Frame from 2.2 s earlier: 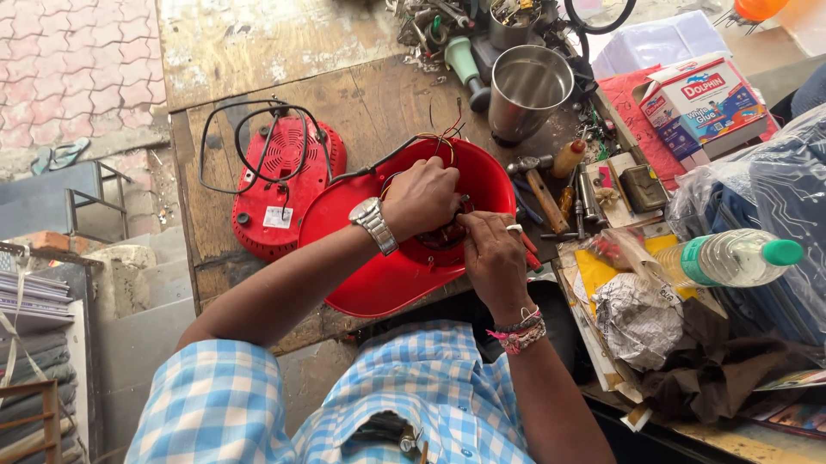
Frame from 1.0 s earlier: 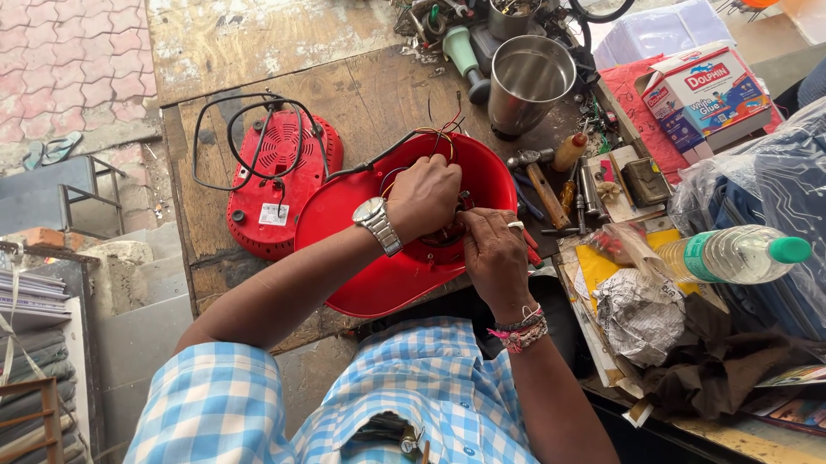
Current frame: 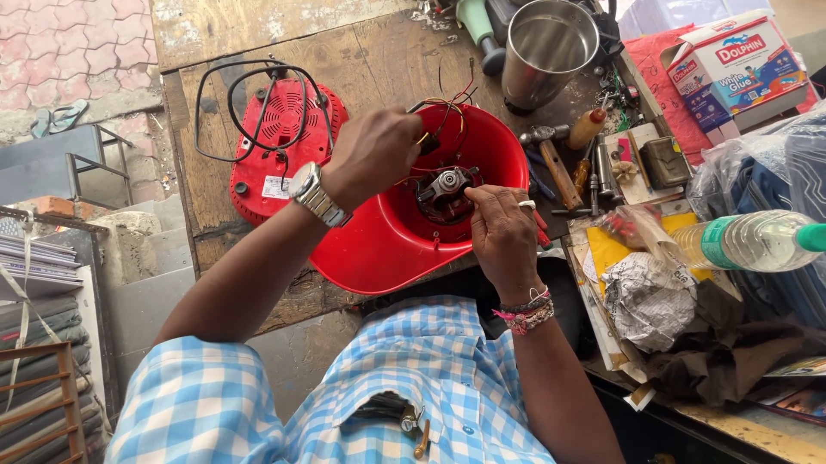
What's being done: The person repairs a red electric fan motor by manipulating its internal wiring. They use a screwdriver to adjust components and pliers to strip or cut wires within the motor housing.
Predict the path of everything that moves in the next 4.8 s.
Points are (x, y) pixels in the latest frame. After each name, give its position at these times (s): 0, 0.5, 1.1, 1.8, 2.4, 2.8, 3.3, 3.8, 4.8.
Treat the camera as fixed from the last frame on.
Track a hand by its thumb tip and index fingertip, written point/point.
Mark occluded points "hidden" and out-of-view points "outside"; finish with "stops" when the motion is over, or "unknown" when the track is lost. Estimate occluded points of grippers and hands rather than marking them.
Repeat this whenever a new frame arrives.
left hand: (409, 142)/(400, 142) (396, 127)/(404, 133) (423, 141)/(413, 156) (400, 148)/(398, 148) (399, 156)/(404, 147) (411, 142)/(401, 145) (410, 144)/(409, 140) (416, 144)/(406, 146) (408, 143)/(412, 136)
right hand: (475, 203)/(470, 190) (484, 200)/(480, 188) (504, 196)/(512, 181) (502, 196)/(511, 181) (501, 195)/(504, 185) (499, 195)/(500, 186) (498, 195)/(498, 186) (497, 194)/(495, 186) (542, 238)/(553, 224)

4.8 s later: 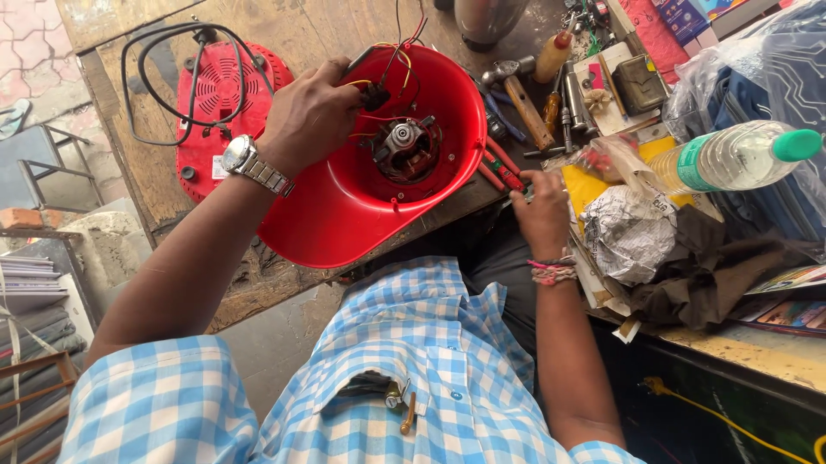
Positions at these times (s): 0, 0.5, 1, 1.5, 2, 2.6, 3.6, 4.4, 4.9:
screwdriver with black and orange handle: (487, 113) (487, 113) (487, 113) hidden hidden (518, 118) (452, 114) (428, 126) (404, 144)
hammer with wooden handle: (524, 106) (524, 106) (524, 106) (497, 96) (501, 86) (427, 113) stops
right hand: (516, 190)/(525, 174) (502, 165)/(510, 158) (513, 125)/(521, 97) (484, 116)/(482, 111) (484, 114)/(495, 110) (536, 137)/(559, 112) (465, 131)/(475, 104) (440, 145)/(452, 118) (433, 159)/(423, 129)

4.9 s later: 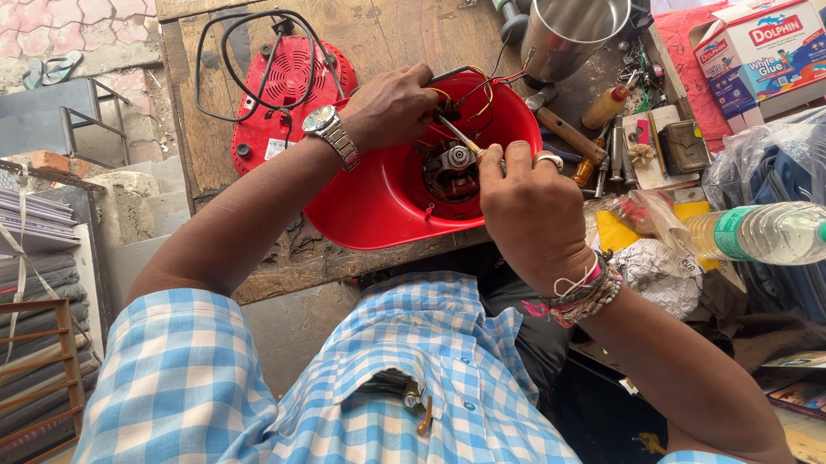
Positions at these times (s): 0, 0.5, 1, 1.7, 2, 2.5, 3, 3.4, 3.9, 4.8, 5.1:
screwdriver with black and orange handle: (481, 153) (501, 151) (513, 137) (521, 124) (520, 128) (503, 137) (483, 143) (506, 119) (486, 135) (504, 135) (508, 149)
right hand: (502, 173)/(499, 143) (500, 166)/(515, 150) (518, 154)/(536, 133) (532, 126)/(537, 121) (527, 144)/(541, 123) (504, 155)/(518, 138) (501, 153)/(496, 136) (512, 132)/(528, 117) (500, 142)/(496, 127) (511, 151)/(525, 135) (509, 164)/(523, 146)

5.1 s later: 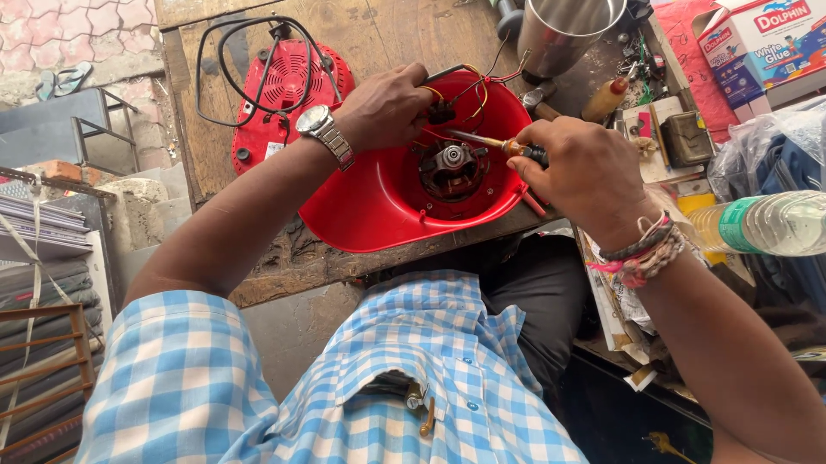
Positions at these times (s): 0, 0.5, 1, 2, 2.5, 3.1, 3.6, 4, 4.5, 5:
red plastic motor housing: (417, 169) (417, 172) (420, 170) (420, 181) (424, 177) (426, 179) (432, 181) stops
screwdriver with black and orange handle: (507, 147) (499, 133) (483, 115) (543, 178) (548, 174) (545, 172) (546, 181) (515, 156) (487, 160) (516, 149)
small black switch with wires: (440, 112) (440, 114) (443, 113) (450, 126) (451, 119) (453, 123) (454, 121) (453, 117) stops
left hand: (421, 123)/(418, 107) (422, 123)/(422, 110) (421, 123)/(422, 109) (415, 138)/(426, 123) (432, 105)/(424, 97) (441, 118)/(436, 109) (441, 116)/(431, 107) stops
right hand: (508, 161)/(521, 143) (500, 154)/(514, 134) (484, 126)/(502, 108) (552, 198)/(566, 178) (555, 194)/(566, 175) (550, 194)/(564, 173) (552, 203)/(565, 178) (525, 181)/(534, 152) (506, 183)/(501, 155) (532, 151)/(528, 162)

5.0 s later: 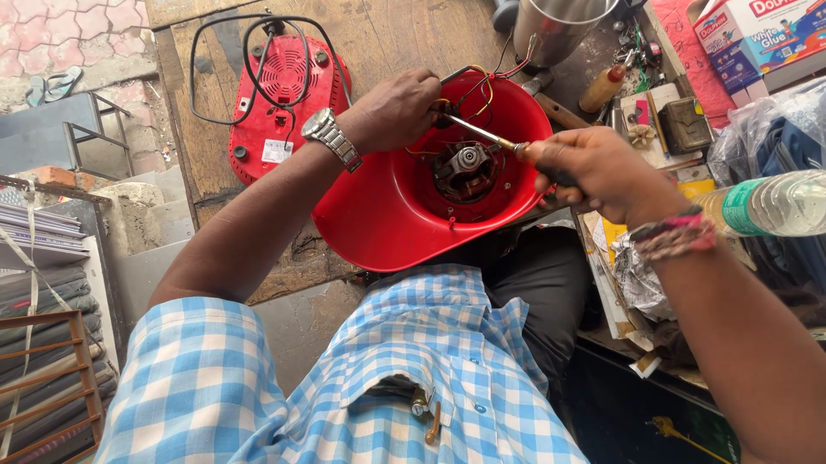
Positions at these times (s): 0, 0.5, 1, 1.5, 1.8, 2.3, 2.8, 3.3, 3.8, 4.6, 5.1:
screwdriver with black and orange handle: (516, 148) (516, 142) (540, 151) (553, 161) (546, 154) (542, 147) (524, 145) (501, 140) (538, 125) (554, 124) (533, 142)
right hand: (533, 151)/(529, 162) (522, 157)/(541, 142) (544, 172)/(560, 151) (555, 186)/(573, 158) (548, 178)/(565, 150) (547, 175)/(558, 141) (530, 175)/(537, 140) (522, 151)/(516, 134) (553, 145)/(553, 119) (562, 146)/(561, 132) (538, 167)/(549, 137)

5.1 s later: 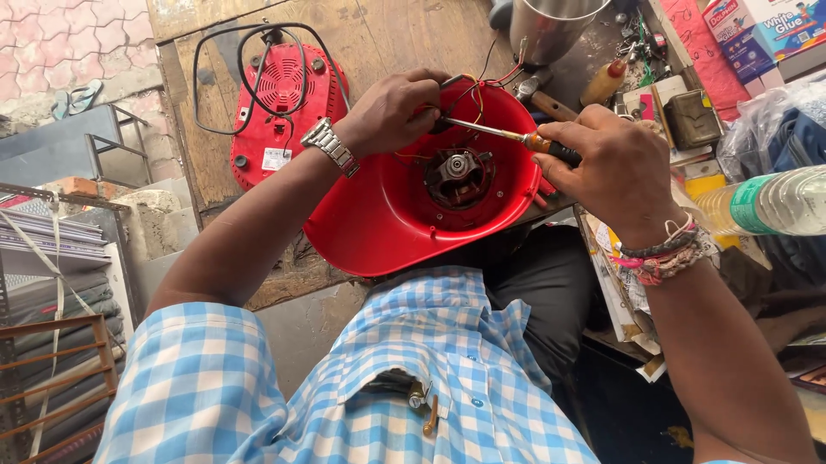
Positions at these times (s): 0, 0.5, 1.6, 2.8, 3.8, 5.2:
right hand: (533, 162)/(543, 133) (537, 163)/(539, 132) (556, 160)/(556, 131) (551, 145)/(558, 116) (536, 160)/(541, 133) (544, 150)/(545, 120)

